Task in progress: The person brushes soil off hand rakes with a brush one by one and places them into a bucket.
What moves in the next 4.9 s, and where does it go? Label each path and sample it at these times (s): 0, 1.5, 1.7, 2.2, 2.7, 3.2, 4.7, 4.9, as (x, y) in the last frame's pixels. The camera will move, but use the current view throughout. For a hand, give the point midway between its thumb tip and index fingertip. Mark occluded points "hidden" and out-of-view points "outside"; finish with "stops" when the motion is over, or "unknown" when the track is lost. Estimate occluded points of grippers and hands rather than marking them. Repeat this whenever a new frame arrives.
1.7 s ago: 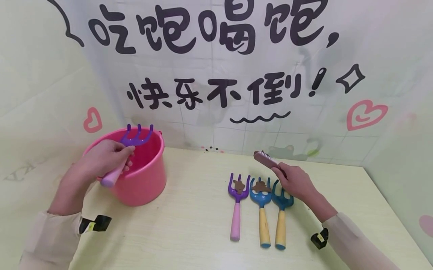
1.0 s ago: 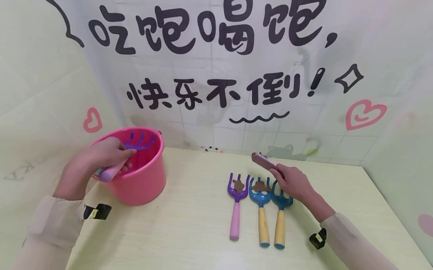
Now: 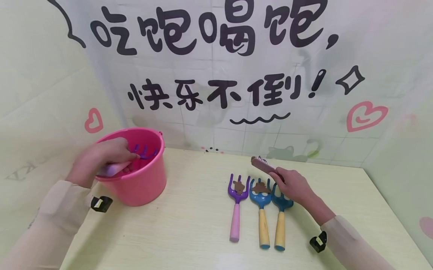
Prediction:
purple hand rake with pink handle: (127, 162) hidden hidden hidden hidden (119, 172) stops

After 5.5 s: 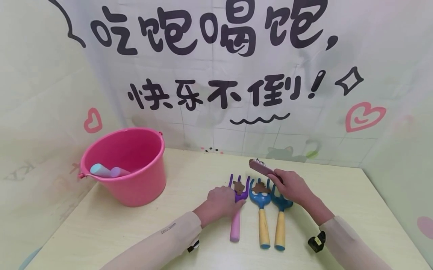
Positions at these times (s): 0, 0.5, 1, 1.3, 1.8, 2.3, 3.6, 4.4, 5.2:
purple hand rake with pink handle: (237, 206) (235, 206) (230, 203) (228, 202) (227, 199) (223, 195) (217, 190) (221, 189) (223, 190)
brown cleaning brush: (267, 170) (266, 170) (266, 170) (266, 170) (268, 170) (268, 169) (260, 166) (251, 168) (231, 174)
left hand: (232, 205) (231, 205) (225, 203) (223, 204) (224, 203) (221, 198) (216, 189) (221, 187) (223, 187)
right hand: (264, 179) (263, 179) (264, 179) (264, 179) (265, 180) (266, 179) (258, 176) (250, 177) (232, 182)

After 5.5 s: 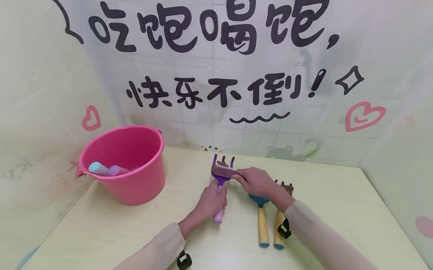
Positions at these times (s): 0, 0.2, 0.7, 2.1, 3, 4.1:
purple hand rake with pink handle: (221, 188) (219, 188) (217, 188) (218, 184) (218, 183) (208, 178)
brown cleaning brush: (230, 173) (228, 172) (228, 169) (230, 156) (242, 146) (256, 157)
left hand: (220, 187) (219, 187) (218, 188) (219, 182) (219, 182) (209, 177)
right hand: (230, 180) (228, 179) (227, 175) (232, 161) (242, 155) (256, 167)

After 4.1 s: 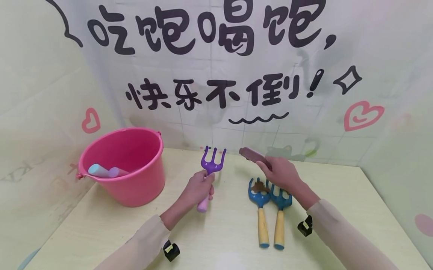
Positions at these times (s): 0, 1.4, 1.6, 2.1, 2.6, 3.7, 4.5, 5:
purple hand rake with pink handle: (208, 178) (191, 170) (188, 167) (173, 162) (160, 157) (124, 154) (112, 157) (124, 156)
brown cleaning brush: (256, 157) (262, 165) (263, 165) (263, 165) (263, 165) (264, 167) stops
left hand: (209, 177) (191, 169) (188, 166) (175, 162) (164, 156) (130, 154) (118, 161) (125, 162)
right hand: (255, 168) (262, 173) (262, 173) (262, 173) (263, 174) (264, 175) stops

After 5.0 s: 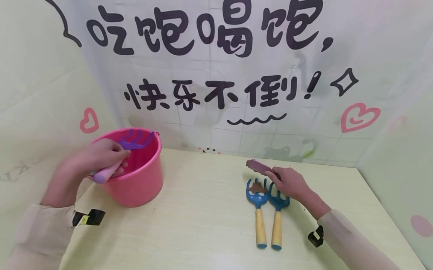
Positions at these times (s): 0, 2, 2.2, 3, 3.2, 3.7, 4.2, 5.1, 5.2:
purple hand rake with pink handle: (122, 156) hidden (102, 173) stops

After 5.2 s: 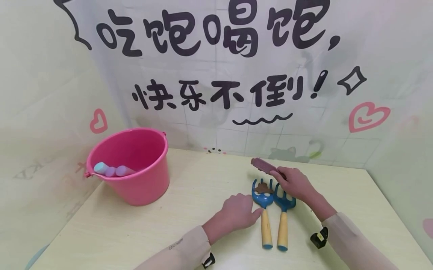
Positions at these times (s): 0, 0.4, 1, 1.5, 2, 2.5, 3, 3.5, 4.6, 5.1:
blue hand rake with wooden handle: (264, 211) (264, 211) (264, 211) (263, 211) (260, 210) (259, 209) (258, 208) (255, 202) (221, 181) (220, 186)
brown cleaning brush: (269, 168) (268, 168) (269, 168) (268, 167) (269, 167) (269, 167) (269, 168) (272, 164) (275, 162) (266, 160)
left hand: (249, 213) (257, 218) (261, 218) (259, 217) (256, 215) (254, 215) (254, 215) (251, 207) (220, 182) (220, 184)

